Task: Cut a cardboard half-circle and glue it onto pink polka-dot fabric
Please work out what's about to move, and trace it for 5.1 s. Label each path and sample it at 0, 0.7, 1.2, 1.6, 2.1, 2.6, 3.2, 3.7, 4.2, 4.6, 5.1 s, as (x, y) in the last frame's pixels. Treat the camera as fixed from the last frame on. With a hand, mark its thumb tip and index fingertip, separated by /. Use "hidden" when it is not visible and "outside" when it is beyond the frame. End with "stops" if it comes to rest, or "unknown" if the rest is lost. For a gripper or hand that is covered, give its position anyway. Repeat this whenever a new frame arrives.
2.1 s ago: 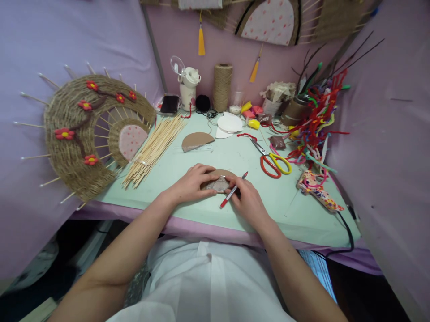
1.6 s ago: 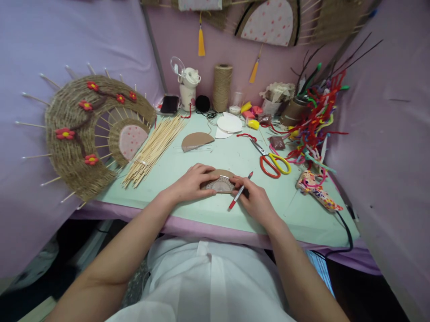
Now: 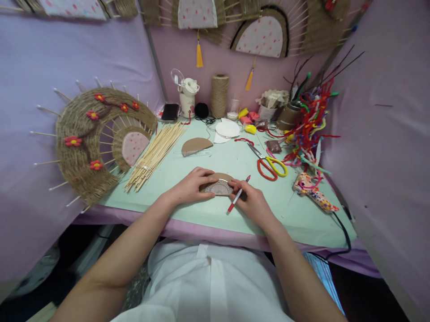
red pen: (239, 194) (239, 195) (239, 194) (232, 192) (232, 193) (232, 193) (232, 193) (231, 194) (231, 194) (246, 190) (241, 200)
left hand: (215, 195)/(221, 180) (214, 194)/(220, 181) (214, 195)/(221, 181) (214, 194)/(222, 180) (216, 196)/(222, 181) (210, 184)/(220, 181) (215, 187)/(221, 192) (210, 185)/(221, 182) (211, 189)/(219, 190) stops
right hand: (233, 195)/(231, 192) (232, 195)/(233, 193) (232, 195)/(232, 192) (226, 192)/(226, 190) (226, 192)/(227, 192) (226, 193)/(227, 193) (225, 192)/(227, 193) (225, 192)/(227, 193) (225, 192)/(226, 193) (235, 183)/(234, 181) (228, 193)/(226, 197)

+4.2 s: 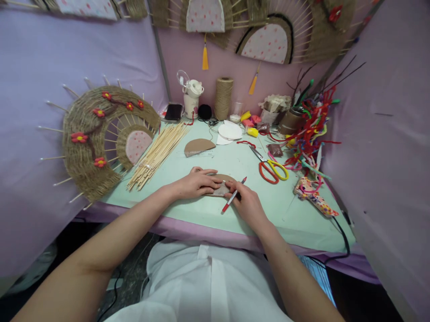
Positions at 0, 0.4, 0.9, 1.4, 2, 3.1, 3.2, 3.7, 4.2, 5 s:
red pen: (234, 195) (249, 192) (244, 202) (239, 206) stops
right hand: (228, 193)/(229, 195) (239, 185)/(237, 183) (231, 194)/(228, 199) (228, 198)/(225, 201) stops

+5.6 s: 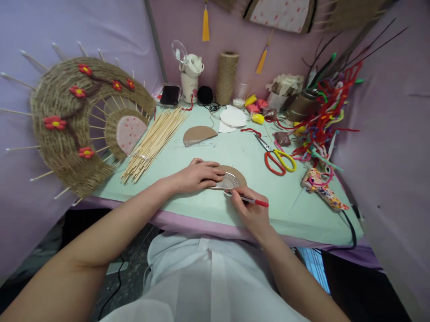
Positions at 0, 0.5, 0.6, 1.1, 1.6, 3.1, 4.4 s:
red pen: (247, 199) (245, 203) (245, 203) (243, 202) (247, 203) (252, 187) (242, 157)
left hand: (217, 183)/(224, 182) (217, 181)/(224, 180) (217, 181)/(224, 180) (217, 180)/(224, 180) (216, 180)/(223, 180) (229, 193)/(228, 179) (229, 194)/(227, 178)
right hand: (234, 191)/(231, 196) (233, 193)/(228, 193) (232, 193)/(228, 191) (232, 193)/(226, 188) (233, 193)/(229, 191) (241, 181)/(232, 175) (230, 162)/(230, 167)

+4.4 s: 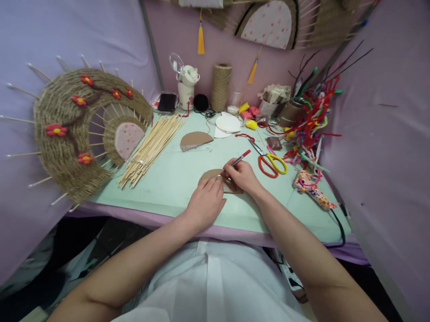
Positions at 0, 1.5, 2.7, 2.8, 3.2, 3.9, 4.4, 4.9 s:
red pen: (236, 161) (246, 161) (244, 193) (244, 193) (239, 191) stops
clear plastic protractor: (220, 185) (224, 189) (212, 178) stops
left hand: (225, 197)/(223, 181) (222, 195)/(225, 189) (211, 177)/(216, 168) (212, 178)/(216, 168) (213, 182)/(213, 171) stops
right hand: (226, 166)/(225, 170) (235, 159)/(232, 163) (238, 188)/(232, 185) (238, 188)/(231, 185) (230, 190)/(228, 179) (229, 190)/(223, 183) stops

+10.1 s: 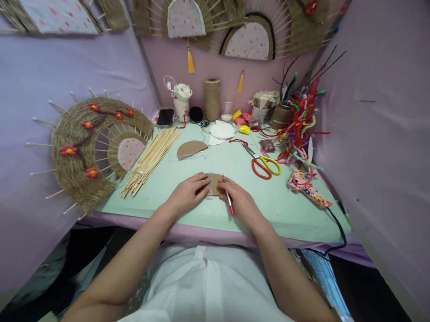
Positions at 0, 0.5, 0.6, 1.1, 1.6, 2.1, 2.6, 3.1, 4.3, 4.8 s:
red pen: (228, 195) (228, 195) (228, 195) (228, 195) (228, 195) (228, 195) (228, 195) (228, 195) (237, 168) (227, 170)
right hand: (224, 194)/(215, 188) (224, 194)/(215, 188) (223, 194)/(215, 188) (224, 194)/(215, 188) (224, 194)/(215, 187) (224, 194)/(215, 188) (224, 194)/(215, 187) (223, 194)/(215, 188) (229, 166)/(224, 168) (219, 168)/(221, 173)

